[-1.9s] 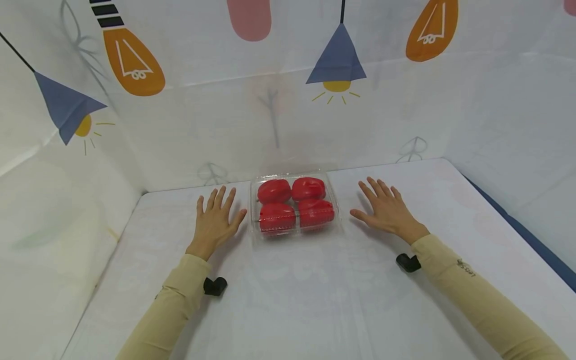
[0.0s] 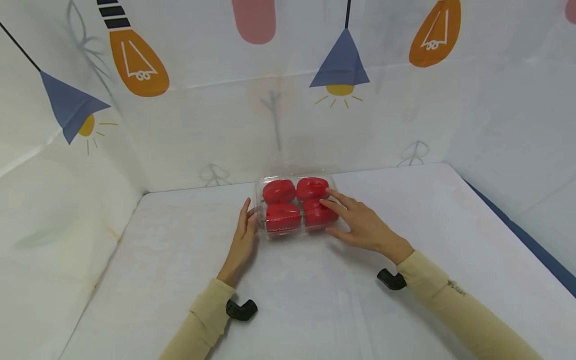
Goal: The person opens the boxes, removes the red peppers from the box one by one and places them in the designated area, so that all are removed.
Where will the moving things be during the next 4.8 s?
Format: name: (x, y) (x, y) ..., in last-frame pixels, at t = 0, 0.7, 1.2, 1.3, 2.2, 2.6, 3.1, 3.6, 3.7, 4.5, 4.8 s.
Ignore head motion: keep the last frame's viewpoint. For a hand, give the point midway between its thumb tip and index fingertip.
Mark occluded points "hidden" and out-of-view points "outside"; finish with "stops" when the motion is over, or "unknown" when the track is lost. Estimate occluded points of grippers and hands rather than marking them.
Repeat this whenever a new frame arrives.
left hand: (253, 209) (263, 215) stops
right hand: (327, 218) (325, 216) (327, 216) (328, 217) (329, 215) (330, 216) (330, 217) (331, 217) (332, 216) (336, 199) (340, 181)

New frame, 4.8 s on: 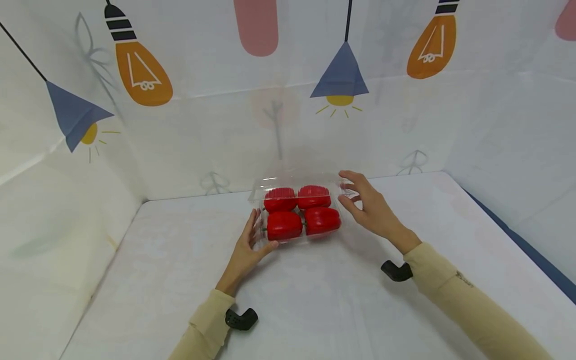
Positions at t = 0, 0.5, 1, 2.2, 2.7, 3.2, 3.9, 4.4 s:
clear plastic clamshell box: (301, 205) (300, 201) (299, 191) stops
right hand: (341, 189) (345, 166) (339, 151) (335, 166) (331, 186) (323, 199) (319, 222) (318, 222)

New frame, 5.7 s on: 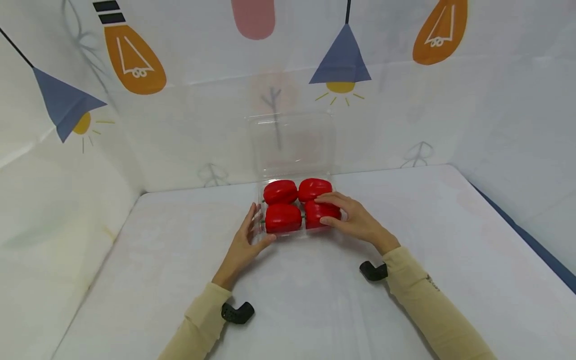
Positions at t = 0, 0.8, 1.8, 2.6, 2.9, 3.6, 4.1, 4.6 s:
red bell pepper: (322, 214) (323, 213) (323, 213) (324, 211) (327, 204) (326, 205) (327, 209) (328, 199)
right hand: (320, 214) (323, 213) (323, 210) (324, 207) (327, 200) (330, 197) (331, 203) (337, 194)

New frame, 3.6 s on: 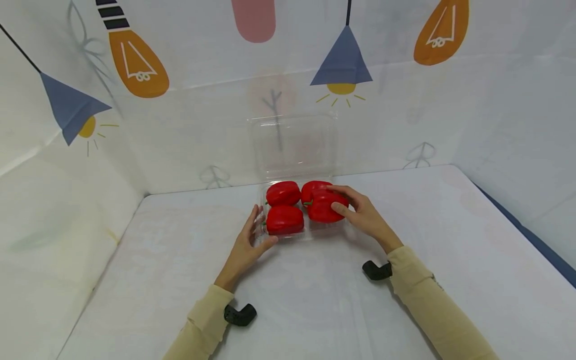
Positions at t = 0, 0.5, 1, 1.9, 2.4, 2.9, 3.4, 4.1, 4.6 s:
red bell pepper: (328, 206) (328, 210) (329, 200) (343, 184) (347, 182) (351, 180) (355, 186) stops
right hand: (332, 198) (332, 204) (338, 195) (358, 180) (362, 179) (367, 177) (369, 182) (369, 186) (369, 187)

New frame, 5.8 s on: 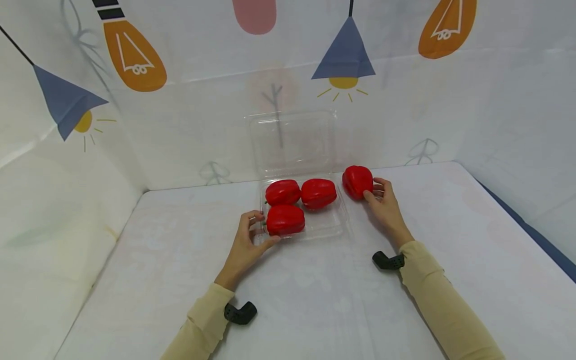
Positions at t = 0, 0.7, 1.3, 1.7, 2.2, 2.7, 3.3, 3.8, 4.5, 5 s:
left hand: (270, 229) (262, 223) (256, 215) stops
right hand: (374, 184) (376, 183) (378, 178) (369, 181) (356, 184) (342, 189) (330, 193) (327, 196) stops

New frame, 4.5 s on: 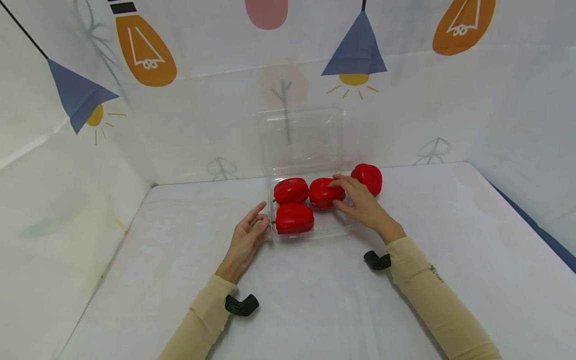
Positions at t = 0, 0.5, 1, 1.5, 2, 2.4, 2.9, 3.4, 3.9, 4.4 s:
red bell pepper: (327, 193) (327, 193) (327, 195) (328, 195) (330, 191) (333, 188) (337, 181) (343, 173) (349, 167) (358, 161)
right hand: (334, 196) (333, 197) (335, 199) (337, 200) (340, 196) (344, 193) (351, 186) (358, 178) (364, 172) (375, 166)

